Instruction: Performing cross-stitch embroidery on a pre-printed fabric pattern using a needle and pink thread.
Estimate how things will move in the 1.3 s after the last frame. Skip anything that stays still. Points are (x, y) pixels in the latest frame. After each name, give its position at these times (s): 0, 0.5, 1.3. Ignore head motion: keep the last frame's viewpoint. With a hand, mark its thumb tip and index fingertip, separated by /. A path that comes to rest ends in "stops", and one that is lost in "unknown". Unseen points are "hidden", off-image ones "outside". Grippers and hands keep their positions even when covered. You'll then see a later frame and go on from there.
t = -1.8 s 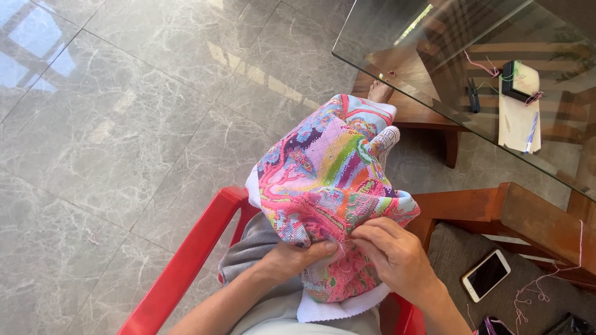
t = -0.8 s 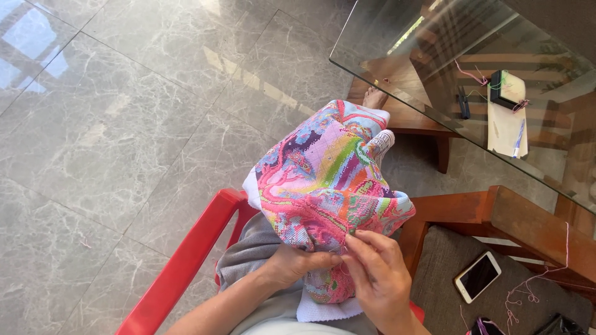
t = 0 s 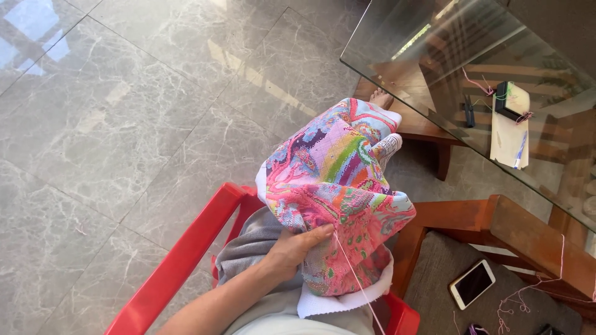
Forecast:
needle with pink thread: (358, 258) (380, 265) (339, 244)
left hand: (332, 228)/(330, 210) (339, 248)/(340, 225) (335, 248)/(338, 229)

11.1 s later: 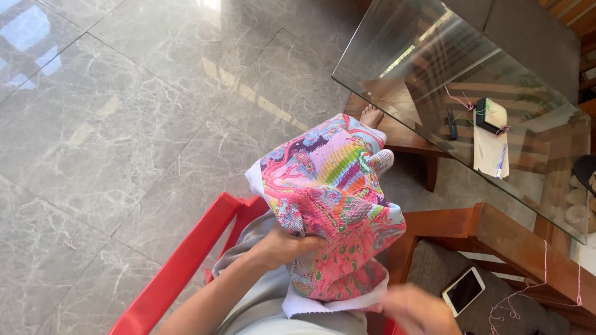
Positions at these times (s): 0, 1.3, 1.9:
needle with pink thread: hidden (434, 245) (342, 248)
left hand: (326, 242)/(327, 222) (325, 240)/(327, 220) (335, 253)/(336, 237)
right hand: (398, 321)/(374, 302) (581, 269)/(555, 256) (344, 256)/(346, 247)

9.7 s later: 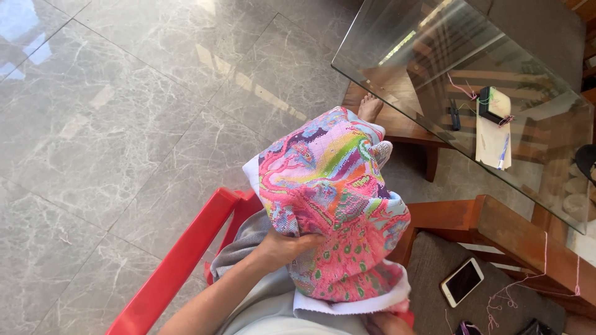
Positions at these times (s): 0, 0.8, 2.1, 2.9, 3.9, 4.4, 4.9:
colorful cross-stitch fabric: (331, 203) (328, 195) (333, 196) (327, 188) stops
needle with pink thread: hidden (340, 225) (451, 149) (329, 219) (340, 219) (327, 223) (328, 223)
left hand: (325, 237)/(325, 214) (324, 237)/(322, 220) (315, 221)/(317, 208) (319, 225)/(319, 213) (321, 226)/(316, 210) (319, 224)/(321, 215) (321, 230)/(328, 223)
right hand: (371, 330)/(366, 323) (362, 206)/(362, 209) (524, 136)/(525, 154) (335, 228)/(332, 219) (337, 231)/(328, 222) (334, 227)/(330, 220) (334, 226)/(329, 223)

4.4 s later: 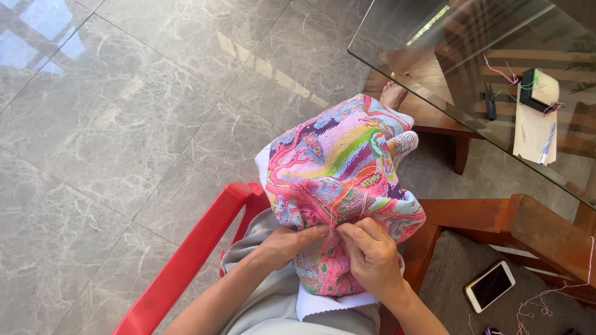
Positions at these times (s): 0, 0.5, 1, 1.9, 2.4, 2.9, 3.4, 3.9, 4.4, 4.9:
needle with pink thread: (335, 228) (337, 229) (339, 231) (340, 236) (341, 244) (342, 252) (335, 244) (336, 244) (335, 238) (338, 244)
left hand: (328, 228)/(332, 218) (330, 233)/(339, 226) (334, 230)/(337, 215) (337, 248)/(335, 239) (328, 222)/(327, 204) (331, 244)/(335, 226) (330, 243)/(334, 226) (330, 243)/(333, 223) (329, 238)/(323, 227) (328, 236)/(332, 224)
right hand: (343, 233)/(339, 226) (343, 232)/(338, 229) (344, 236)/(343, 233) (333, 252)/(337, 249) unknown

